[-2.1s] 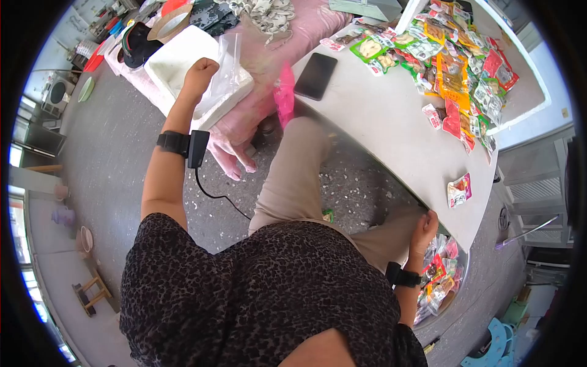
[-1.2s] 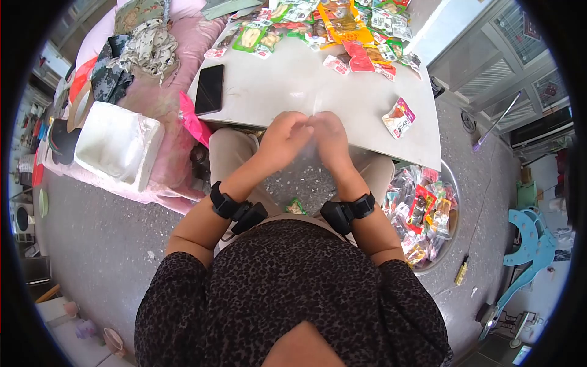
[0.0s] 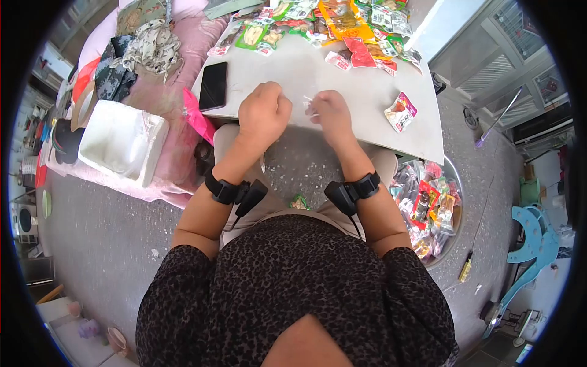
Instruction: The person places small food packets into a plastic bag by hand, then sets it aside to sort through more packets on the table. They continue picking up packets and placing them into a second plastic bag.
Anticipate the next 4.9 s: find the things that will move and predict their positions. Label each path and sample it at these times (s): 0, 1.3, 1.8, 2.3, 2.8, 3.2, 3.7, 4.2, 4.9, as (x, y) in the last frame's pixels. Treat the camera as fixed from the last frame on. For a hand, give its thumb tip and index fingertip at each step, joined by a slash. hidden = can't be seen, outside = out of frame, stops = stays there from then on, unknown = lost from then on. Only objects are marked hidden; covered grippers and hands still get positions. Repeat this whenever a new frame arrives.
clear plastic zip bag: (295, 96) (287, 83) (287, 83) (288, 84) (287, 84) (287, 84) (286, 85) (287, 85) (292, 93)
red snack packet: (360, 52) (360, 51) (364, 68) (373, 87) (363, 87) (332, 97) (330, 101) (334, 118) (344, 112)
left hand: (281, 97)/(278, 95) (297, 102)/(296, 97) (298, 100)/(296, 99) (297, 101)/(295, 101) (297, 101)/(296, 101) (296, 102)/(294, 103) (297, 102)/(296, 102) (299, 100)/(296, 99) (318, 107)/(315, 105)
right hand: (317, 102)/(315, 99) (365, 58)/(368, 56) (381, 81)/(380, 78) (364, 103)/(364, 102) (375, 73)/(377, 72) (340, 97)/(343, 90) (337, 95)/(345, 81) (359, 102)/(359, 104) (371, 107)/(369, 110)

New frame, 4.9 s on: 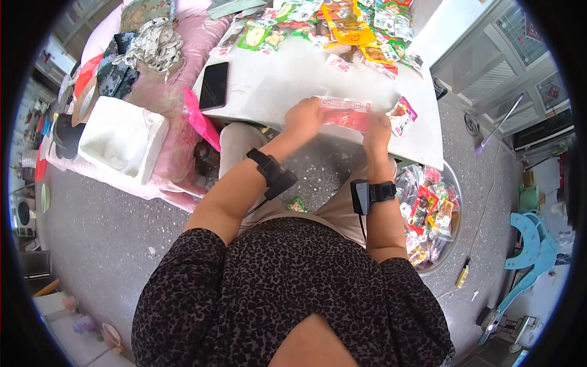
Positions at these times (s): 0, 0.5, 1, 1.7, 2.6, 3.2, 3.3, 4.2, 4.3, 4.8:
clear plastic zip bag: (292, 95) (298, 98) (287, 88) (286, 84) (288, 85) (286, 89) (287, 92) (280, 98) (278, 97) (280, 92)
red snack packet: (344, 115) (302, 100) (287, 85) (287, 82) (288, 83) (286, 87) (288, 89) (292, 85) stops
red snack packet: (382, 69) (382, 69) (382, 69) (379, 64) (372, 87) (357, 103) (353, 107) (275, 96) (272, 94) (271, 87)
left hand: (318, 109)/(315, 107) (326, 107)/(324, 105) (309, 101)/(307, 100) (308, 106)/(307, 105) (308, 107)/(308, 104) (309, 103)/(308, 102) (313, 102)/(311, 101) (317, 98)/(314, 101) (316, 99)/(313, 101) (313, 109)/(315, 104)
right hand: (371, 111)/(369, 114) (329, 108)/(331, 108) (323, 99)/(320, 97) (376, 76)/(383, 72) (364, 78)/(371, 70) (382, 100)/(384, 103) (381, 111)/(382, 115) (312, 118)/(306, 114) (320, 112)/(316, 110) (331, 50)/(329, 49)

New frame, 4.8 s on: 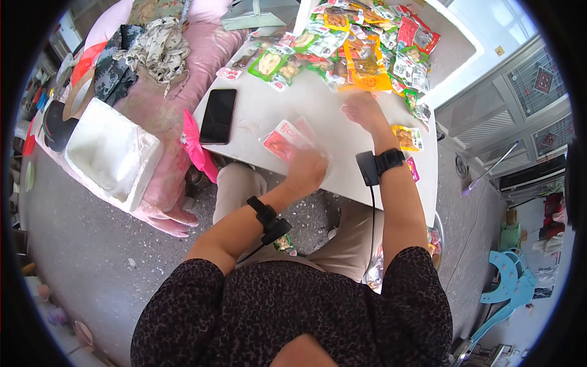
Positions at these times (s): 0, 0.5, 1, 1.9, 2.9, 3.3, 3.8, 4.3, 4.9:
clear plastic zip bag: (292, 142) (292, 140) (293, 142) (299, 147) (302, 145) (302, 147) (302, 151) (308, 158) (307, 156)
red snack packet: (305, 131) (301, 131) (304, 132) (314, 139) (317, 139) (315, 139) (314, 142) (321, 147) hidden
red snack packet: (286, 141) (283, 136) (283, 139) (297, 153) (301, 154) (300, 156) (298, 160) (306, 167) (301, 170)
red snack packet: (318, 71) (302, 64) (316, 71) (370, 160) (374, 161) (370, 157) (377, 163) (353, 199) (317, 158)
left hand: (324, 166)/(327, 162) (325, 170)/(325, 164) (323, 172)/(324, 166) (326, 166)/(324, 165) (326, 166)/(324, 164) (326, 169)/(323, 167) (332, 166)/(328, 164) (339, 175)/(333, 173) (339, 176)/(337, 172)
right hand: (350, 99)/(347, 97) (303, 57)/(305, 56) (319, 71)/(319, 68) (382, 174)/(378, 163) (388, 162)/(393, 155) (380, 164)/(392, 157) (388, 172)/(391, 168) (361, 196)/(363, 193) (333, 175)/(336, 164)

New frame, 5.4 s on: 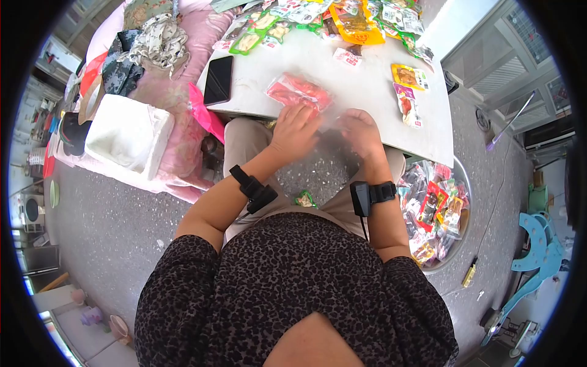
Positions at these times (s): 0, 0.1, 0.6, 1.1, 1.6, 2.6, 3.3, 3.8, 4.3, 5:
clear plastic zip bag: (299, 94) (300, 93) (303, 85) (321, 93) (329, 95) (359, 151) (442, 217) (428, 209) (427, 177) hidden
red snack packet: hidden hidden hidden (308, 86) (307, 98) (345, 143) hidden hidden hidden hidden
red snack packet: (286, 96) (286, 96) (291, 99) (297, 102) hidden hidden hidden hidden hidden hidden
red snack packet: (306, 91) (307, 91) (316, 98) (326, 107) (334, 109) (362, 167) hidden hidden hidden hidden
left hand: (315, 134)/(320, 117) (313, 131)/(319, 117) (321, 97)/(321, 93) (315, 58)/(319, 60) (307, 71)/(309, 72) (350, 120)/(354, 118) (334, 150)/(336, 152) (304, 169)/(302, 171) (300, 168)/(299, 170) (282, 144)/(283, 144)
right hand: (348, 119)/(346, 112) (354, 119)/(353, 114) (357, 114)/(370, 96) (361, 91)/(364, 87) (364, 85)/(365, 82) (380, 155)/(383, 149) (450, 223)/(448, 226) (442, 212)/(443, 214) (416, 181)/(417, 180) (411, 167)/(414, 163)

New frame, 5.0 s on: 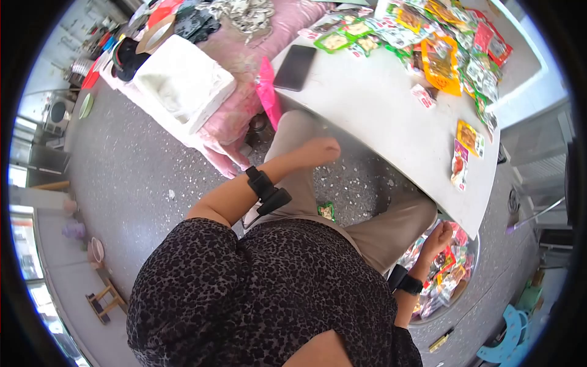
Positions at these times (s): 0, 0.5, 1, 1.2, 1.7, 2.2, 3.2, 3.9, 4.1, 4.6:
clear plastic zip bag: hidden (209, 80) (201, 88) (194, 88) (244, 70) (358, 129) (391, 145) (396, 131) (388, 117) (366, 97)
left hand: (336, 156)/(336, 155) (205, 80)/(200, 79) (186, 90)/(185, 91) (179, 78)/(179, 79) (242, 50)/(242, 53) (375, 111)/(373, 114) (385, 153)/(383, 147) (382, 138)/(379, 135) (381, 113)/(378, 108) (378, 127)/(377, 124)
right hand: (440, 224)/(444, 222) (418, 207)/(423, 203) (418, 209)/(422, 203) (419, 209)/(421, 204) (403, 177)/(403, 172) (365, 131)/(367, 127) (393, 147)/(389, 144) (389, 135)/(386, 133) (392, 131)/(390, 128) (425, 126)/(424, 124)

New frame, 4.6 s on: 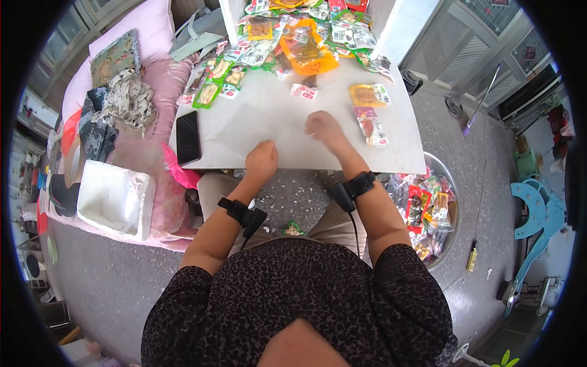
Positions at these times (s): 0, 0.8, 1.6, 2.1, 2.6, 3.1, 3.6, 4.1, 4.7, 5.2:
clear plastic zip bag: (249, 131) (249, 131) (248, 129) (255, 135) (260, 142) (257, 144) (245, 139) (241, 129) (245, 129) (249, 131)
small yellow snack packet: (370, 95) (365, 96) (339, 104) (318, 147) (303, 145) (277, 141) (263, 137) (254, 130) stops
large orange snack packet: (308, 48) (308, 48) (308, 48) (308, 48) (308, 48) (308, 48) (308, 48) (308, 48) (307, 49) (358, 96)
left hand: (274, 148)/(272, 147) (275, 151)/(275, 147) (276, 144)/(273, 145) (282, 139)/(280, 141) (292, 147)/(288, 147) (296, 155)/(293, 157) (283, 149)/(282, 150) (276, 149)/(274, 148) stops
right hand: (310, 122)/(309, 120) (378, 97)/(384, 97) (361, 104)/(358, 99) (337, 144)/(333, 140) (312, 148)/(309, 147) (297, 149)/(296, 152) (287, 141)/(286, 142) (321, 94)/(319, 91) (324, 66)/(324, 63) (405, 107)/(402, 104)

